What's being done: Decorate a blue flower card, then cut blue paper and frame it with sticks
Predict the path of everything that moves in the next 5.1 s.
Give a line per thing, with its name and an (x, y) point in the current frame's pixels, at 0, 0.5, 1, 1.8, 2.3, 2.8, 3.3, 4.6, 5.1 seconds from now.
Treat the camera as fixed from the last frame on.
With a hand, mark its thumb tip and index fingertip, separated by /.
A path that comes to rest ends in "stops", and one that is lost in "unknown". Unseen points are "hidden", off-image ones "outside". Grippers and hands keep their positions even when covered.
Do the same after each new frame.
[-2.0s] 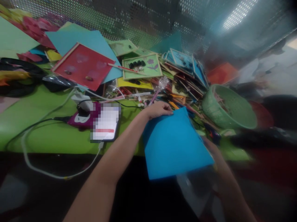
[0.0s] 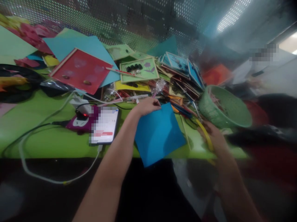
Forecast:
blue paper sheet: (159, 134) (156, 129) (156, 130) (160, 138) (166, 144) (174, 148) (166, 146) stops
yellow-handled scissors: (200, 125) (184, 105) (171, 95) (180, 101) stops
thin wooden stick: (186, 133) (186, 133) (186, 133) (185, 133) (192, 129) (184, 127) (174, 129) (154, 120) (160, 120)
left hand: (161, 108)/(159, 109) (149, 104)/(151, 101) (147, 107)/(148, 104) (140, 117)/(141, 116) (158, 136)/(160, 127) (161, 145)/(160, 134) (157, 138)/(163, 131) (157, 140)/(155, 125) (157, 137)/(154, 124)
right hand: (195, 129)/(197, 123) (188, 109)/(183, 101) (180, 99)/(175, 91) (188, 136)/(189, 138) (199, 140)/(199, 142) (195, 139)/(191, 137) (187, 138)/(183, 137) (167, 122)/(165, 123) (173, 118)/(170, 117)

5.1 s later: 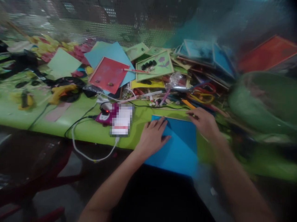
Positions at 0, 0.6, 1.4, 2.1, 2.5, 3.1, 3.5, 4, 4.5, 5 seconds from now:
blue paper sheet: (174, 146) (176, 145) (174, 142) (174, 142) (174, 142) (174, 142) (174, 142) (174, 142) (175, 137) (176, 139)
thin wooden stick: (174, 117) (175, 118) (173, 110) (190, 104) (197, 114) (202, 139) (200, 136) (197, 134) (203, 131) (205, 130)
left hand: (169, 135)/(167, 121) (169, 135)/(167, 121) (169, 136)/(168, 124) (169, 133)/(168, 121) (168, 131)/(168, 120) (177, 139)/(178, 127) (178, 138)/(179, 125) unknown
right hand: (189, 116)/(186, 115) (192, 117)/(190, 118) (188, 110)/(184, 111) (197, 116)/(193, 114) (211, 134)/(207, 126) (206, 165)/(201, 160) (206, 161)/(200, 156) (202, 159)/(197, 154) (208, 151)/(204, 147) (214, 151)/(210, 146)

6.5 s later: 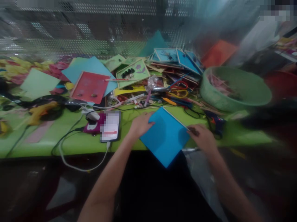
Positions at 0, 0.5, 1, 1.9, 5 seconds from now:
blue paper sheet: (165, 136) (161, 134) (163, 137) (163, 137) (133, 79)
thin wooden stick: (176, 119) (182, 120) (186, 118) (178, 117) (173, 115)
left hand: (153, 122)/(154, 112) (152, 112)/(159, 110) (155, 113)/(159, 112) (143, 121)/(145, 114) (145, 85)/(149, 88)
right hand: (188, 130)/(187, 129) (190, 125)/(190, 125) (194, 123)/(195, 124) (192, 121)/(190, 122) (167, 96)/(164, 96)

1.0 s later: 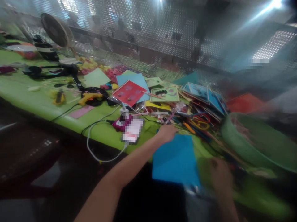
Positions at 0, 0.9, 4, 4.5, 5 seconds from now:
blue paper sheet: (175, 159) (175, 160) (170, 100) stops
thin wooden stick: (204, 150) (194, 144) (194, 141) stops
left hand: (173, 133)/(177, 133) (161, 136)/(164, 130) (176, 107)/(176, 110) (178, 107)/(177, 111) (178, 107)/(178, 112)
right hand: (210, 159)/(209, 161) (208, 156)/(205, 156) (193, 123)/(188, 121) stops

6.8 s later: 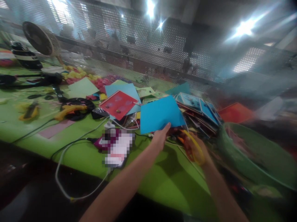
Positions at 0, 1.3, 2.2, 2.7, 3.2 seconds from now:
blue paper sheet: (161, 115) (166, 119) (169, 119) (168, 120) hidden
yellow-handled scissors: (190, 138) (193, 138) (195, 139) stops
left hand: (171, 122)/(170, 123) (176, 128)/(175, 131) (179, 132)/(178, 134) (180, 131)/(178, 134) unknown
right hand: (186, 136)/(182, 137) (188, 135)/(186, 138) (188, 134)/(188, 138) stops

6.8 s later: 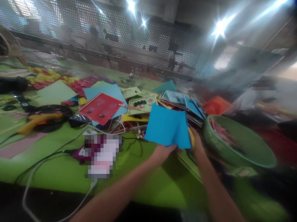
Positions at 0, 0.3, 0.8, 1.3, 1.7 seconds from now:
blue paper sheet: (168, 126) (167, 126) (151, 118) (153, 118) (161, 136)
yellow-handled scissors: (191, 135) (191, 131) (190, 126) (188, 131) (186, 135)
left hand: (179, 145)/(176, 143) (177, 143)/(176, 147) (164, 132)/(166, 137) (164, 133)/(166, 138) (172, 154)/(173, 161)
right hand: (188, 128)/(185, 130) (186, 126)/(185, 129) (190, 133)/(190, 125) unknown

